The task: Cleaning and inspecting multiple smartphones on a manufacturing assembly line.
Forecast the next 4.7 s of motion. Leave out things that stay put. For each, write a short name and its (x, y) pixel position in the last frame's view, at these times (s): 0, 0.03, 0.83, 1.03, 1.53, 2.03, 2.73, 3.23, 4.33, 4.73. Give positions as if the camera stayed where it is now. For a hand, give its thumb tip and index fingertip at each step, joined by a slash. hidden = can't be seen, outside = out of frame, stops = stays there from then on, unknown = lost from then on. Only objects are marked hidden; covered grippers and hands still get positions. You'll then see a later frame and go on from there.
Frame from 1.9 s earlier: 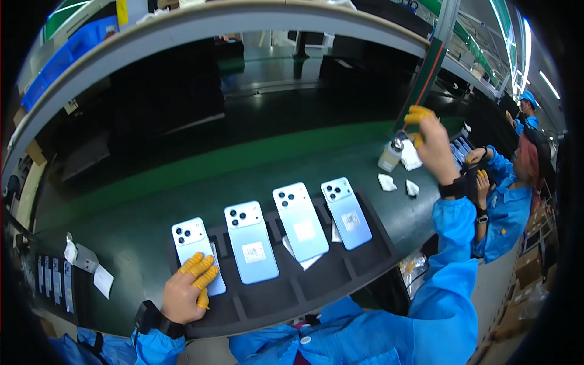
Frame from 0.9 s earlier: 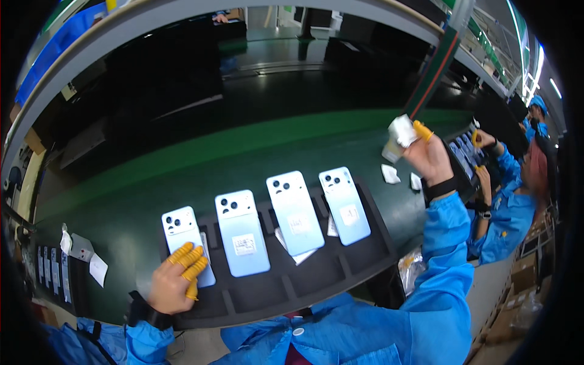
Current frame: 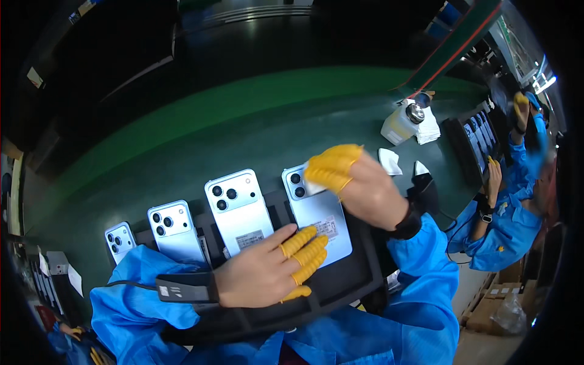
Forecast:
folded white cloth: (312, 184) (303, 189) (297, 183) (324, 190) (323, 204) (341, 200) (259, 204) (249, 216) (240, 235) (153, 233)
left hand: (305, 288)/(314, 255) (306, 291)/(315, 259) (315, 287)/(325, 257) (313, 287)/(321, 259) (313, 282)/(318, 262) (318, 282)/(324, 254) (262, 302)/(261, 264) (243, 292)/(256, 268) (219, 310)/(223, 281) (205, 312)/(201, 285)
right hand: (331, 180)/(319, 168) (321, 187)/(308, 173) (326, 201)/(305, 183) (345, 206)/(328, 191) (348, 224)/(327, 203) (361, 216)/(343, 198) (284, 218)/(261, 204) (275, 232)/(257, 223) (266, 249)/(238, 237) (181, 248)/(157, 239)

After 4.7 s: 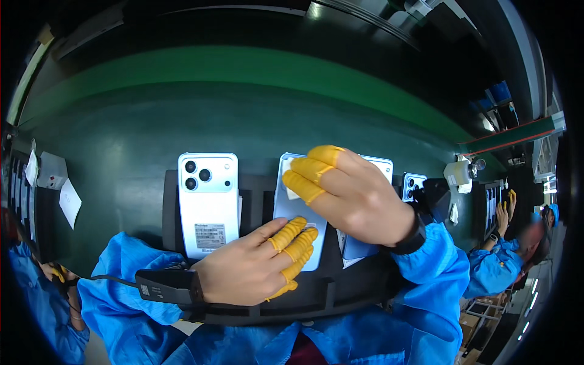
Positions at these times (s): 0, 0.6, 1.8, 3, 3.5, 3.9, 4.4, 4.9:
folded white cloth: (290, 178) (286, 183) (296, 180) (368, 182) (370, 179) (365, 191) (389, 197) (383, 214)
left hand: (291, 284)/(301, 252) (294, 281)/(302, 252) (320, 281)/(328, 253) (331, 293)/(356, 255) stops
right hand: (322, 204)/(300, 186) (317, 221)/(301, 207) (326, 217)/(308, 196) (380, 198)/(376, 182) (381, 198)/(378, 183) (380, 212)/(373, 193) (400, 214)/(396, 193) (395, 233)/(390, 216)

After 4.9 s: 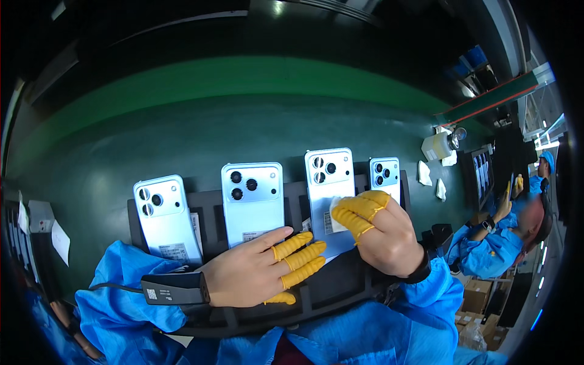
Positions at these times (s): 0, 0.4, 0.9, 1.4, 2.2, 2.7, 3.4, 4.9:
light blue smartphone: (167, 224) (167, 224) (167, 224) (167, 224) (167, 224) (167, 224) (167, 224) (138, 288)
light blue smartphone: (385, 182) (385, 182) (385, 182) (385, 182) (385, 182) (385, 182) (385, 182) (424, 193)
folded white cloth: (338, 214) (346, 127) (180, 199) (187, 200) (162, 184) hidden hidden hidden
left hand: (291, 299)/(316, 261) (230, 302)/(233, 257) (218, 289)/(224, 251) (228, 287)/(233, 255) (220, 283)/(229, 249) (215, 278)/(217, 247) (198, 260)/(205, 229) (100, 282)/(71, 231)
right hand: (355, 233)/(344, 216) (368, 151)/(352, 120) (210, 223)/(187, 215) (215, 225)/(189, 213) (192, 204)/(168, 192) unknown

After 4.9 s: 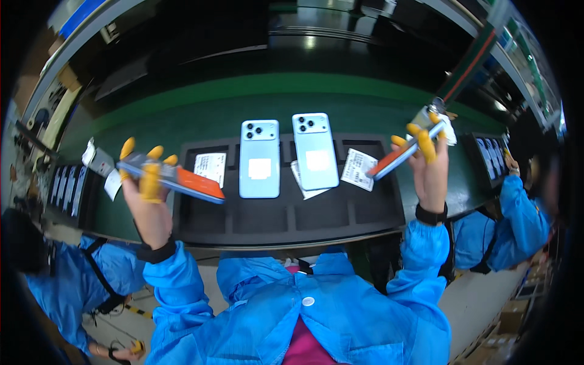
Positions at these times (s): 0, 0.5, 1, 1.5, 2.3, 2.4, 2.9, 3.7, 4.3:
light blue smartphone: (172, 180) (177, 167) (184, 164) (190, 171) (199, 177) (201, 178) (207, 182) stops
light blue smartphone: (406, 151) (394, 140) (407, 142) (401, 146) (316, 189) (308, 164) (278, 127) (281, 141) (284, 142)
small white wipe: (438, 161) (438, 161) (438, 161) (438, 161) (438, 161) (438, 161) (428, 153) (424, 138) (448, 156)
left hand: (149, 164)/(139, 145) (140, 163)/(169, 157) (150, 160)/(191, 153) (206, 151)/(176, 126) (344, 209)/(374, 162) (346, 190)/(358, 133) (316, 146)/(297, 93) (324, 159)/(296, 99) (326, 159)/(298, 97)
right hand: (424, 132)/(425, 118) (414, 119)/(391, 125) (440, 129)/(425, 116) (431, 129)/(417, 115) (363, 145)/(341, 145) (397, 151)/(392, 142) (432, 155)/(432, 148) (435, 142)/(427, 129) (415, 152)/(410, 138)

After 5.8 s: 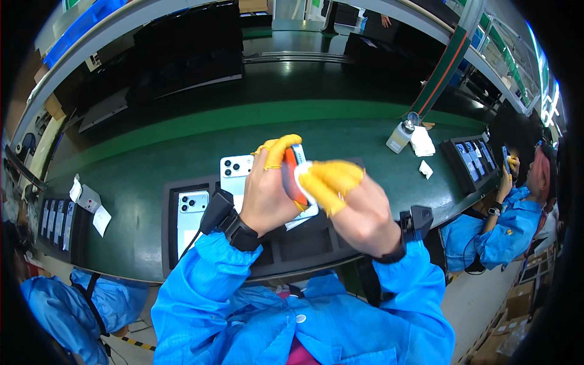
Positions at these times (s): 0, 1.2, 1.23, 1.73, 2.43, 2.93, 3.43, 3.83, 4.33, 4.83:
light blue smartphone: (296, 173) (302, 180) (296, 174) (305, 184) (314, 191) (303, 182) (297, 181) (296, 175) (307, 187) (293, 180)
small white wipe: (303, 180) (304, 171) (303, 186) (310, 194) (316, 186) (304, 181) (310, 206) (305, 198) (299, 175) (300, 215)
left hand: (311, 185)/(296, 141) (310, 191)/(302, 148) (309, 192)/(300, 148) (315, 200)/(304, 153) (317, 202)/(311, 156) (313, 196)/(301, 155) (309, 193)/(295, 151) (312, 189)/(295, 147) (317, 194)/(302, 153) (307, 192)/(293, 152)
right hand: (321, 201)/(310, 173) (322, 202)/(311, 174) (321, 208)/(310, 181) (327, 216)/(317, 194) (333, 210)/(324, 184) (325, 207)/(315, 182) (320, 222)/(313, 201) (323, 217)/(312, 192) (324, 199)/(311, 173) (321, 223)/(305, 202)

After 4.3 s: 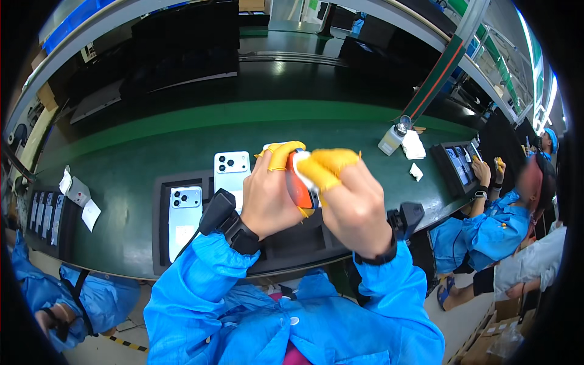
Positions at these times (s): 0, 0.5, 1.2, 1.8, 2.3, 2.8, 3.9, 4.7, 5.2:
light blue smartphone: (231, 178) (231, 178) (231, 178) (231, 178) (231, 178) (231, 178) (255, 196) (222, 176) (234, 180)
light blue smartphone: (276, 151) (276, 151) (276, 151) (276, 151) (276, 151) (276, 151) (297, 192) (342, 146) (335, 155)
light blue smartphone: (303, 182) (290, 176) (298, 179) (305, 183) (317, 206) (357, 167) (340, 209) stops
small white wipe: (302, 168) (303, 207) (308, 200) (401, 130) (384, 167) stops
left hand: (312, 190)/(300, 149) (302, 189)/(291, 148) (301, 189)/(294, 148) (312, 199)/(304, 152) (323, 225)/(348, 216) (292, 175)/(307, 144) (270, 218)/(251, 146) (169, 161)/(204, 162) (187, 162)/(224, 167)
right hand: (322, 194)/(311, 168) (319, 217)/(305, 195) (321, 216)/(314, 196) (408, 144)/(407, 130) (356, 162)/(344, 142) (347, 151)/(358, 126) (292, 226)/(300, 144) (360, 130)/(333, 138) (357, 133)/(351, 117)

